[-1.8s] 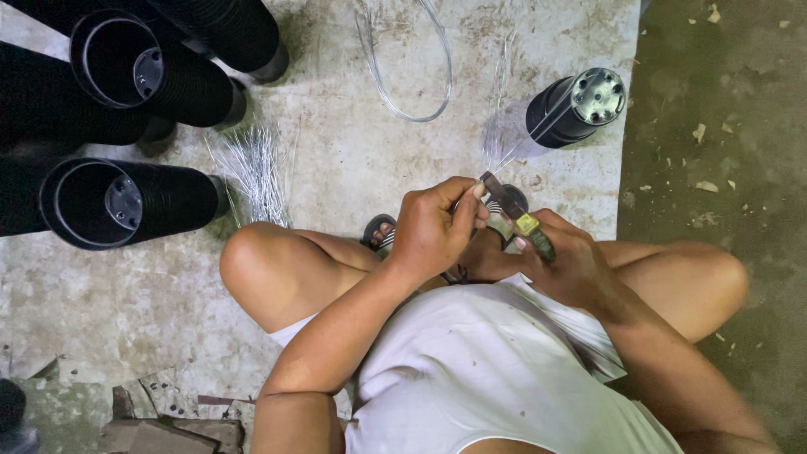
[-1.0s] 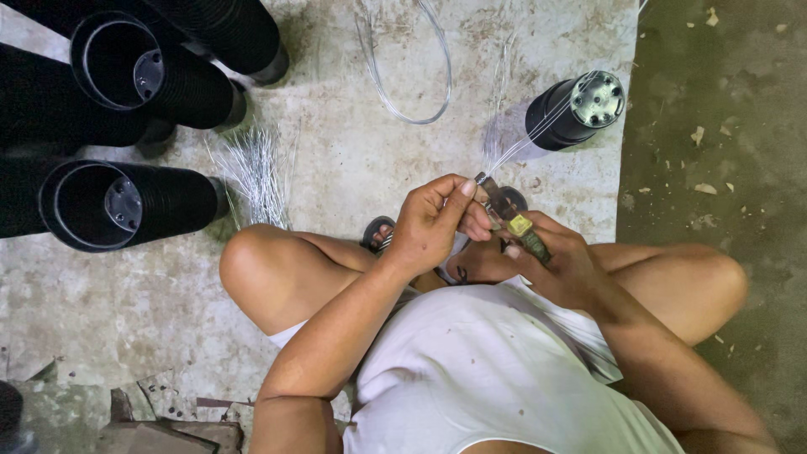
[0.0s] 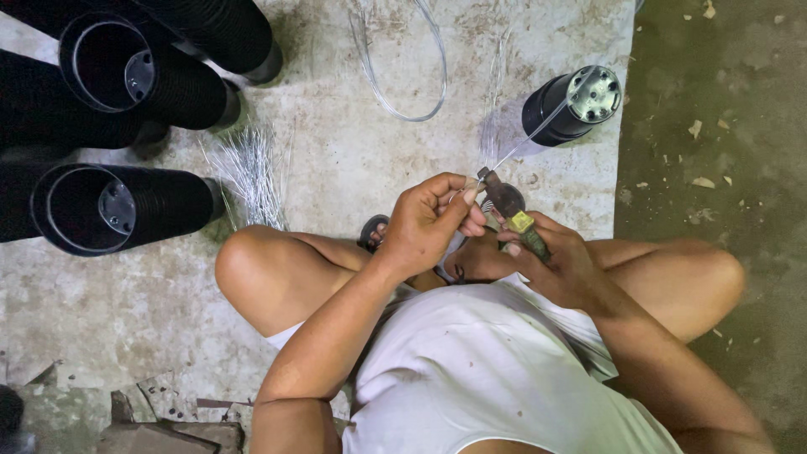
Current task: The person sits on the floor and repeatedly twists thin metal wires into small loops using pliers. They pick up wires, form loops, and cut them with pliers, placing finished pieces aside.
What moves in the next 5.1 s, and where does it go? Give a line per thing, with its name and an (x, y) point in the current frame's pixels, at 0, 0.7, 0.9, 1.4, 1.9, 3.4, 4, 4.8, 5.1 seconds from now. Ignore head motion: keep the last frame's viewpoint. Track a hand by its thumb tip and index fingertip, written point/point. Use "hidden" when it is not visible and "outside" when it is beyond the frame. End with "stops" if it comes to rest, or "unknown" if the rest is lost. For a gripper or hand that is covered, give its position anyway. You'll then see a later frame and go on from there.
pliers with yellow and pink handles: (514, 213) (518, 218) (518, 224) (526, 231) (520, 221) (588, 94) (598, 91) stops
thin twisted wire hanger with hook: (502, 160) (510, 165) (506, 175) (510, 187) (494, 170) (480, 156) (471, 169) (453, 182) (443, 179)
left hand: (472, 195)/(482, 192) (455, 177)/(479, 206) (465, 188)/(486, 215) (483, 224)/(484, 224) (471, 206)/(478, 206) (474, 194)/(476, 188) (466, 191)/(470, 178) (463, 197)/(466, 186) (450, 185)/(461, 182)
right hand: (513, 250)/(501, 238) (514, 251)/(513, 242) (514, 252)/(514, 250) (526, 261)/(522, 239) (518, 258)/(508, 247) (575, 126)/(597, 115) (478, 199)/(470, 194) (471, 212)/(470, 214) (462, 221)/(466, 219)

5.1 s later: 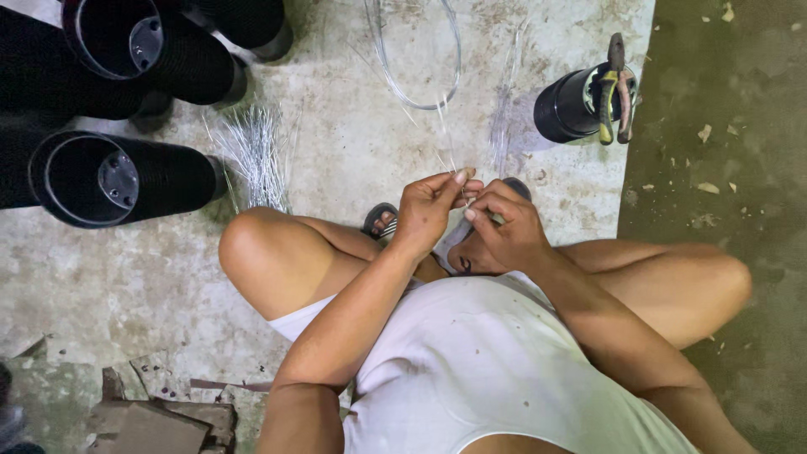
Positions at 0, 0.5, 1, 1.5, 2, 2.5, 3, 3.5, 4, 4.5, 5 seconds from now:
thin twisted wire hanger with hook: (455, 170) (440, 176) (425, 167) (439, 141) (257, 87) hidden hidden hidden hidden hidden hidden
left hand: (461, 177)/(473, 174) (445, 173)/(453, 177) (416, 147)/(422, 147) (439, 144)/(444, 132) (268, 105)/(272, 101) (282, 203)/(264, 186) (358, 140)/(353, 120) (421, 154)/(420, 139) (422, 152)/(428, 147) (429, 154)/(435, 149) (421, 133)/(428, 123)
right hand: (471, 215)/(476, 213) (477, 236)/(483, 240) (502, 255)/(506, 252) (468, 236)/(471, 234) (537, 209)/(542, 176) (652, 206)/(683, 179) (737, 195)/(800, 170) (616, 184)/(620, 164) (569, 188)/(571, 175) (543, 193)/(542, 182) (543, 186)/(541, 176)

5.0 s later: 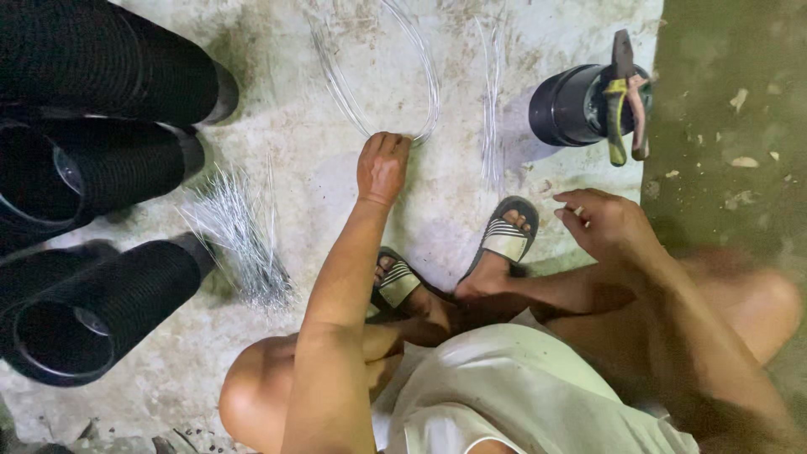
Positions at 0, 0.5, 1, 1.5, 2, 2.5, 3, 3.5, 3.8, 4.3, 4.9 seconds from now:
long thin silver wire: (401, 139) (459, 211) (519, 321) (473, 345) (467, 376) (464, 367) (476, 397) (490, 356) (458, 327) (426, 332) (451, 352)
left hand: (401, 153)/(408, 139) (451, 214)/(456, 212) (505, 336)/(523, 325) (363, 288)/(357, 249) (390, 285)/(396, 250) (411, 276)/(421, 248) (475, 335)/(481, 311) (485, 351)/(488, 329) (446, 311)/(456, 288) (345, 289)/(362, 257) (329, 321)/(348, 291)
right hand: (561, 215)/(557, 199) (581, 218)/(559, 199) (595, 251)/(591, 220) (576, 280)/(572, 254) (543, 325)/(538, 306) (498, 313)/(479, 302) (520, 325)/(517, 308) (501, 340)/(504, 340) (479, 345)/(482, 332) (437, 336)/(431, 330) (506, 353)/(506, 350)

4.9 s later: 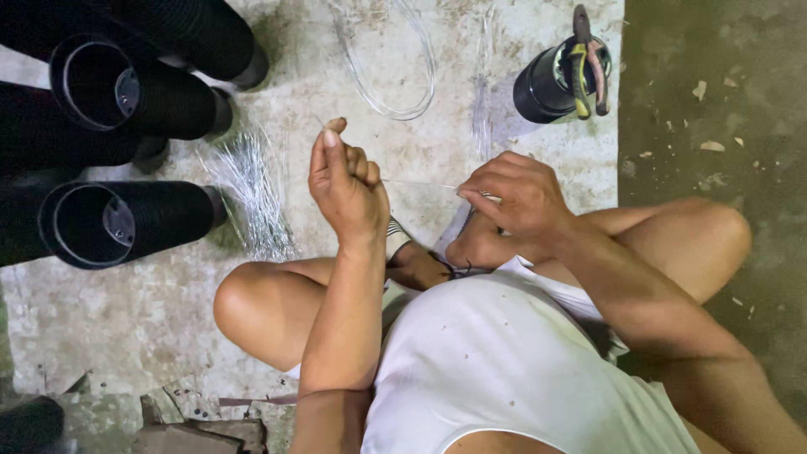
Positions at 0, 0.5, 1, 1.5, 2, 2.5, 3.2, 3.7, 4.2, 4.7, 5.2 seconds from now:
long thin silver wire: (422, 184) (448, 191) (446, 192) (433, 149) (450, 166) (443, 168) (438, 168) (458, 147) (415, 157) (468, 161) (426, 163)
left hand: (330, 136)/(345, 123) (309, 141)/(324, 127) (312, 139)/(328, 126) (360, 146)/(320, 120) (479, 196)/(473, 179) (476, 193)/(476, 192) (478, 197)/(478, 198) (482, 202)/(474, 214) (486, 217)/(483, 221) (487, 216)/(480, 232) (484, 214)/(480, 214)
right hand: (468, 194)/(468, 189) (528, 194)/(535, 186) (527, 199)/(534, 190) (507, 178)/(506, 178) (489, 193)/(491, 193) (492, 199)/(483, 198) (491, 203)/(486, 200) (498, 208)/(497, 200) (510, 222)/(500, 217) (510, 229)/(508, 216) (509, 225)/(500, 210)

